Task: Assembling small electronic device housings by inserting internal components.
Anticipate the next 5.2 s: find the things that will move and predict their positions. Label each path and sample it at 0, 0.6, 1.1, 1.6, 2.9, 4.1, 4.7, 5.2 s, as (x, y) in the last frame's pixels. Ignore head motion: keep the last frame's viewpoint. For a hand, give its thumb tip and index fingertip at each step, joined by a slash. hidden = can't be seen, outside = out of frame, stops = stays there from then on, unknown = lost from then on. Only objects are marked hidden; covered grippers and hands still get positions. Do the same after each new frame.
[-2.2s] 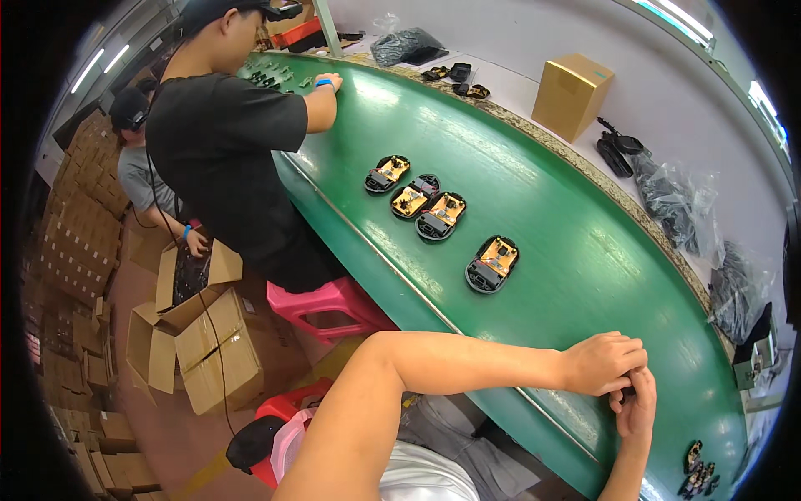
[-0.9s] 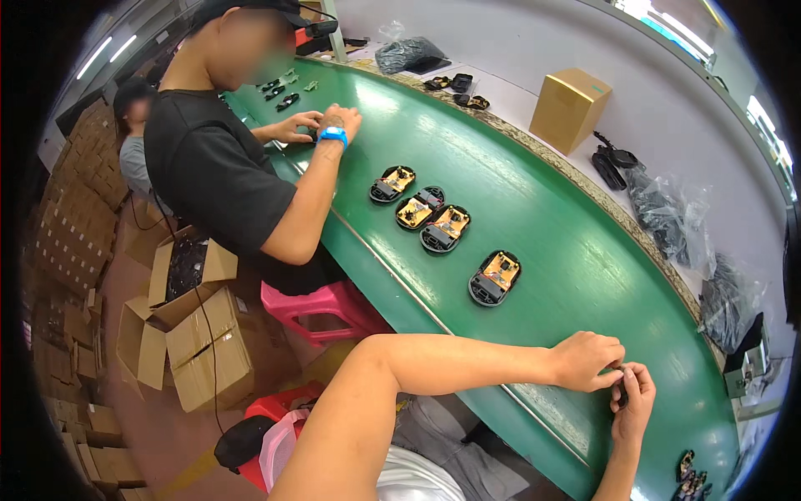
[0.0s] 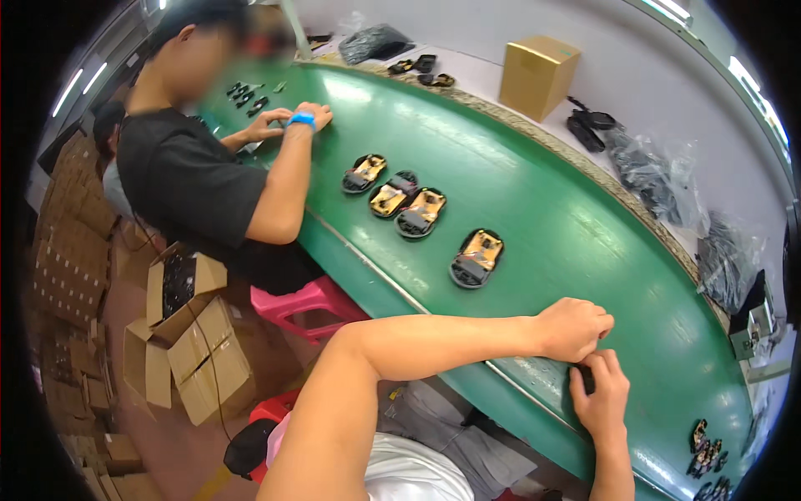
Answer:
small black scroll wheel: (604, 339) (577, 322) (586, 340) (590, 345) (597, 336) (603, 325) (608, 326) (615, 329)
left hand: (592, 338)/(596, 335) (573, 333)/(583, 326) (566, 335)/(601, 313) (570, 357)/(585, 355) (590, 335)/(609, 331) (596, 328)/(599, 318) (602, 331)/(607, 321) (609, 341)/(609, 326)
right hand: (575, 372)/(583, 363) (581, 336)/(586, 335) (594, 327)/(585, 328) (577, 366)/(585, 322) (596, 336)/(589, 323) (603, 337)/(608, 323) (610, 334)/(613, 326) (622, 335)/(617, 336)

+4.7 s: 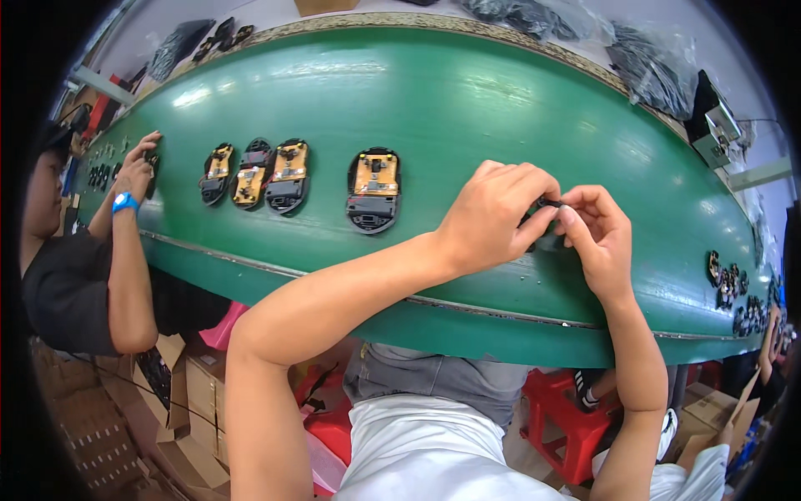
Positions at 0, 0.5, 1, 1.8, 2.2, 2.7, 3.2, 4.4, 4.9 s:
small black scroll wheel: (554, 204) (567, 201) (569, 195) (568, 198) (570, 199) (563, 199) (557, 194) (550, 188) (547, 189)
left hand: (549, 214)/(550, 199) (567, 220)/(558, 202) (568, 217)/(561, 200) (560, 212)/(555, 200) (559, 213)/(554, 201) (550, 209)/(547, 198) (547, 201)/(542, 193) (542, 205)/(535, 196) (543, 208)/(535, 197)
right hand: (562, 213)/(563, 201) (581, 204)/(576, 207) (587, 199)/(579, 201) (576, 208)/(573, 194) (580, 198)/(575, 194) (573, 195)/(568, 195) (562, 201)/(557, 196) stops

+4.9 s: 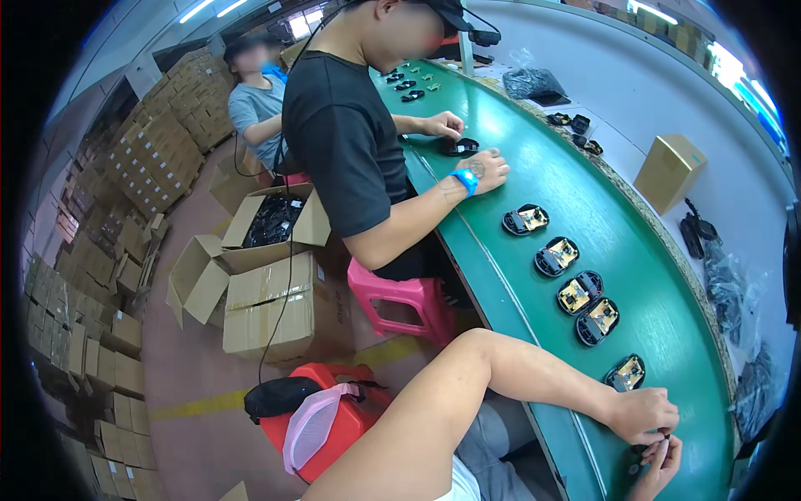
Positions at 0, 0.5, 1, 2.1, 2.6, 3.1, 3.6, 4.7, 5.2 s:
black mouse base with circuit board: (626, 374) (626, 374) (626, 374) (625, 381) (629, 383) (625, 407) (632, 410) (631, 424) (630, 427)
small black scroll wheel: (663, 435) (658, 437) (656, 445) (645, 384) (649, 387) (645, 403) (643, 401) (639, 408) (637, 407)
left hand: (654, 442)/(658, 434) (655, 437)/(657, 431) (659, 415)/(661, 399) (602, 402)/(637, 373) (605, 406)/(639, 375) (601, 434)/(634, 396) (604, 433)/(642, 395) (627, 408)/(635, 399) (627, 410)/(635, 402)
right hand: (665, 442)/(659, 439) (660, 440)/(664, 431) (650, 446)/(661, 439) (641, 395)/(651, 383) (645, 397)/(656, 386) (644, 413)/(654, 401) (642, 409)/(652, 400) (635, 419)/(645, 413) (639, 416)/(641, 413)

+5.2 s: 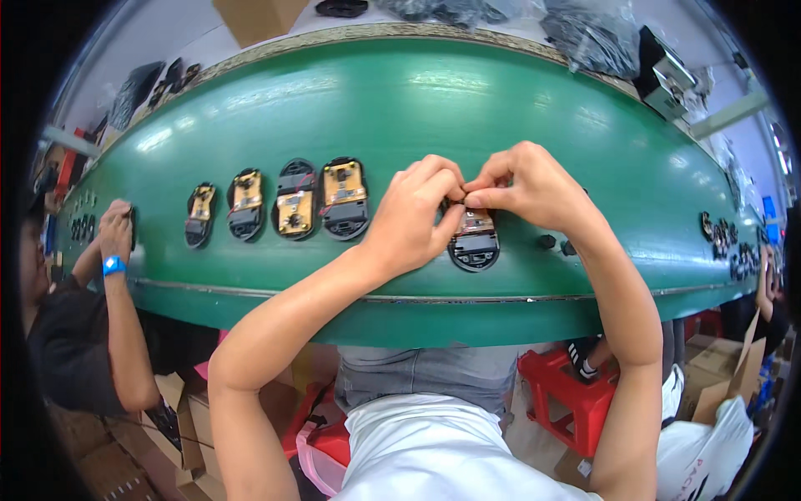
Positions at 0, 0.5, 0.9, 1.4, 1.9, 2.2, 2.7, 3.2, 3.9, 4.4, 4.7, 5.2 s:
black mouse base with circuit board: (473, 234) (478, 232) (495, 233) stops
black mouse base with circuit board: (343, 198) (343, 198) (359, 195) (380, 192) (412, 217) (412, 217) (418, 216) (429, 215) (419, 210) (394, 271) (394, 271) (471, 217)
small black scroll wheel: (464, 199) (482, 193) (478, 201) (478, 201) (478, 201) (478, 201) (478, 201) hidden hidden hidden hidden hidden
small black scroll wheel: hidden hidden hidden hidden (567, 210) (565, 214) (502, 178) (430, 174) (430, 176) hidden hidden hidden
left hand: (459, 211)/(455, 199) (476, 206)/(471, 192) (391, 203)/(379, 185) (389, 251)/(380, 211) (379, 245)/(379, 203) (143, 261)/(154, 207) (403, 214)/(401, 182) (418, 197)/(410, 174) (422, 184)/(416, 173) (430, 192)/(413, 167) (121, 197)/(140, 205) (471, 185)/(470, 175)
right hand: (478, 202)/(479, 195) (504, 186)/(499, 168) (562, 193)/(558, 170) (563, 214)/(562, 194) (578, 211)/(578, 191) (571, 227)/(568, 202) (508, 188)/(498, 166) (441, 189)/(430, 164) (445, 180)/(441, 165) (475, 182)/(457, 162) (489, 158)/(488, 150) (479, 176)/(476, 158)

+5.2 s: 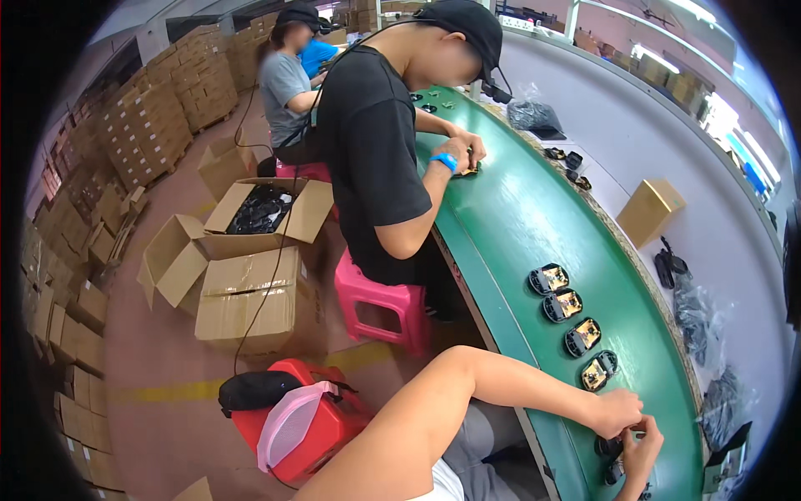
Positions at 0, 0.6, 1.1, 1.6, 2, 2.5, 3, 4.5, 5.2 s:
black mouse base with circuit board: (598, 371) (598, 371) (598, 371) (598, 371) (598, 371) (598, 371) (598, 371) (611, 404) (596, 413)
small black scroll wheel: hidden (625, 420) (622, 424) (621, 425) (625, 431) hidden hidden (630, 436) (630, 436)
small black scroll wheel: hidden hidden hidden hidden hidden hidden hidden outside (620, 433)
left hand: (618, 431)/(623, 426) (618, 418)/(622, 414) (614, 421)/(622, 411) (613, 420)/(618, 416) (616, 428)/(625, 427) (615, 437)/(621, 432) (614, 432)/(616, 431) (585, 401)/(602, 395) (585, 400)/(622, 421)
right hand: (627, 431)/(636, 422) (625, 426)/(628, 423) (627, 428)/(630, 423) (621, 433)/(627, 427) (622, 440)/(629, 433) (627, 445)/(634, 442) (625, 439)/(627, 435) outside (613, 437)/(629, 426)

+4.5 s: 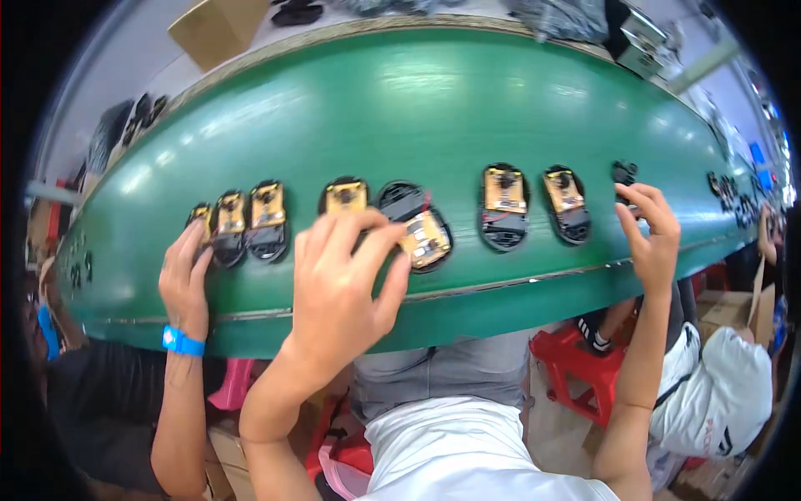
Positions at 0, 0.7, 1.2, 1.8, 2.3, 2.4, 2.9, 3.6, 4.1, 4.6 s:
black mouse base with circuit board: (416, 227) (430, 242) (451, 238) (455, 245) (454, 245) (455, 246) (457, 243) (463, 240) (437, 237) (439, 244)
small black scroll wheel: (623, 197) (488, 215) (494, 211) (451, 206) (449, 206) (450, 207) (447, 203) (456, 201) hidden hidden
left hand: (393, 261)/(394, 231) (397, 241)/(464, 196) (438, 241)/(419, 228) (440, 217)/(433, 202) (436, 215)/(429, 203) (436, 215)/(429, 206) (441, 217)/(437, 204) (445, 216)/(444, 212) (420, 204)/(423, 196) (425, 208)/(432, 200)
right hand: (616, 207)/(618, 188) (482, 228)/(480, 196) (495, 222)/(499, 195) (458, 216)/(456, 197) (458, 212)/(457, 198) (461, 210)/(460, 196) (457, 206)/(459, 194) (476, 210)/(472, 194) (447, 204)/(450, 198) (445, 207)/(454, 198)

